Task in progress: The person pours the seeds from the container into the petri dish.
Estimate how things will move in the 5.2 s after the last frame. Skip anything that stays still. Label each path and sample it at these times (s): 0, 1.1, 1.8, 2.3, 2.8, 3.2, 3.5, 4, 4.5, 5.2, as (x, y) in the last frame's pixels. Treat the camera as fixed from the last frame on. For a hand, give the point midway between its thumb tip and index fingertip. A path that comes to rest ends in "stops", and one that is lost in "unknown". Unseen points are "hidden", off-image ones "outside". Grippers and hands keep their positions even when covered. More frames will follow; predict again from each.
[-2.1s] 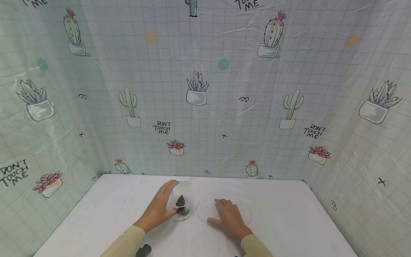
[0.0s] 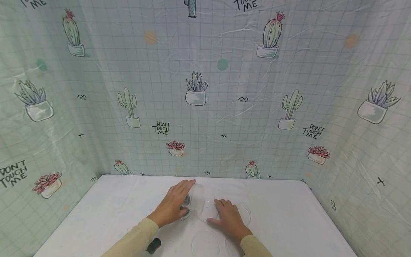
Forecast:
clear plastic seed container: (195, 196) (198, 197) (200, 199) (201, 201) stops
left hand: (189, 196) (193, 195) (195, 195) (199, 196) (201, 197) (201, 198) (203, 198) (203, 198) (204, 199) (201, 197)

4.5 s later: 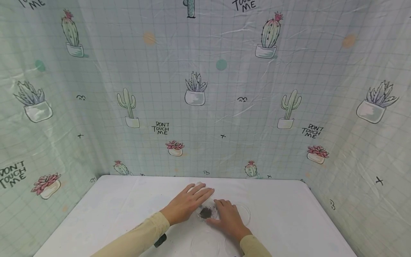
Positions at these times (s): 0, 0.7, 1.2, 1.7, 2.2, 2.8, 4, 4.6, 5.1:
clear plastic seed container: (205, 203) (203, 201) (200, 199) (197, 197) (195, 196) (191, 195) (183, 191) (177, 189) (173, 188)

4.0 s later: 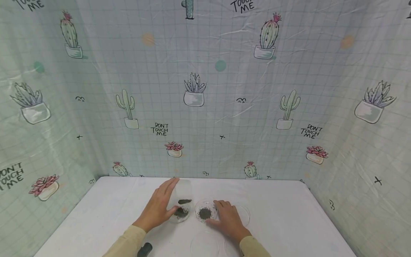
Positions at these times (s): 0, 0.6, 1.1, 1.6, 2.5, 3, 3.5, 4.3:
clear plastic seed container: (182, 192) (176, 191) (172, 189) (167, 189) (160, 194) (158, 197) (155, 199) (155, 199)
left hand: (176, 194) (171, 193) (166, 191) (161, 191) (154, 195) (152, 196) (150, 198) (153, 196)

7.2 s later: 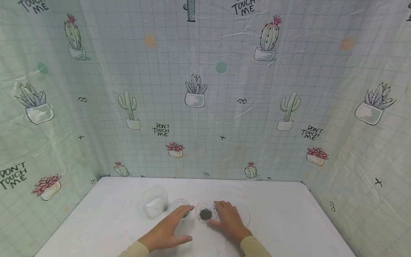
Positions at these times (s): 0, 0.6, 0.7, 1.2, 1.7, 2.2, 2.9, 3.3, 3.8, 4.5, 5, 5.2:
clear petri dish lid: (205, 247) (205, 247) (205, 247) (205, 247) (205, 247) (204, 246) (199, 237) (197, 225) (199, 218) (203, 214) (206, 213) (206, 213)
left hand: (191, 223) (196, 232) (197, 234) (202, 243) (205, 248) (205, 250) (199, 239) (199, 228) (200, 222) (204, 217) stops
right hand: (209, 213) (209, 213) (210, 213) (209, 213) (210, 212) (210, 213) (210, 213) (211, 212) (212, 210) (215, 210) (219, 210) (221, 210)

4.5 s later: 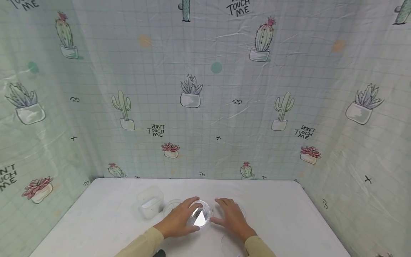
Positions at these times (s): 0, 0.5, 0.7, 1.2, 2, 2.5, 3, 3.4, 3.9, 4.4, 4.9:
left hand: (200, 218) (202, 217) (203, 217) (205, 216) (205, 214) (205, 213) (204, 212) (198, 208) (191, 206) (186, 204) (182, 203)
right hand: (211, 210) (215, 210) (217, 210) (222, 211) (229, 213) (233, 216) (235, 216) unknown

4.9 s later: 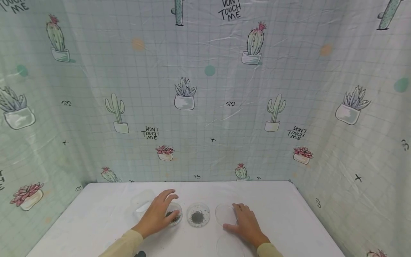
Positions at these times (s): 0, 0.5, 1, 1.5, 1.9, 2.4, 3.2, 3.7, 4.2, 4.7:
left hand: (177, 205) (173, 204) (168, 202) (162, 201) (157, 200) (152, 200) (145, 203) (144, 204) (144, 203) (146, 201)

